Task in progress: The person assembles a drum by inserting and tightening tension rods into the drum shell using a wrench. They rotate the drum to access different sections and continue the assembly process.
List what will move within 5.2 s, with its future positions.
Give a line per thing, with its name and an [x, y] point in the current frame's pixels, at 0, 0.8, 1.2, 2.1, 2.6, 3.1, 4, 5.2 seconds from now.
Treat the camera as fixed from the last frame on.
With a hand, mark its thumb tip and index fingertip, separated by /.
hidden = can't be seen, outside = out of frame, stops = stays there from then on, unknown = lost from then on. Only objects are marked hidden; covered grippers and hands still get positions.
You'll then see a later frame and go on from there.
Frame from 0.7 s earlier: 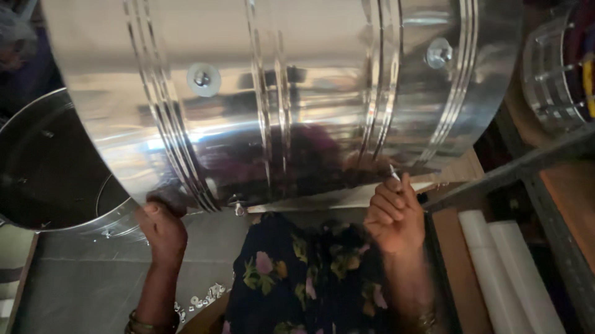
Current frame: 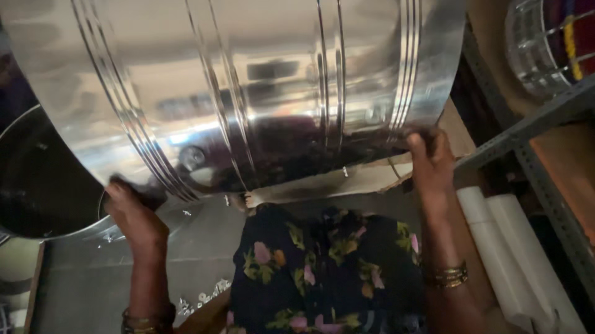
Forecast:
large shiny steel drum shell: [246, 88] [248, 95] [256, 100] [256, 58] [176, 52] [129, 48] outside outside
left hand: [106, 183]/[132, 189] [144, 198]/[147, 196] [126, 197]/[142, 186] [169, 177]/[166, 166] [86, 201]/[113, 195] [2, 269]/[38, 207] [42, 132]/[77, 70] [94, 71]/[126, 32]
right hand: [414, 139]/[416, 132] [345, 185]/[350, 181] [350, 186]/[353, 180] unknown

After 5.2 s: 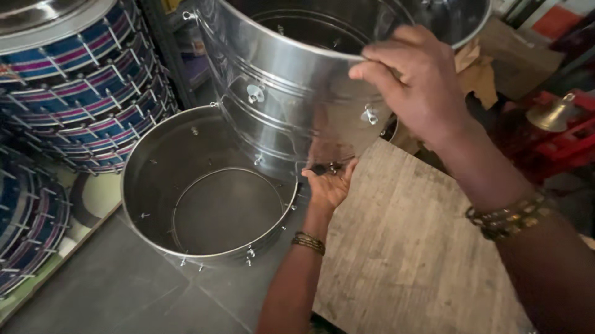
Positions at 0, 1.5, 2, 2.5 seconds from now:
large shiny steel drum shell: [311, 79] [314, 122] stops
left hand: [289, 155]/[339, 134] outside unknown
right hand: [355, 69]/[364, 57] outside/[417, 331] outside outside

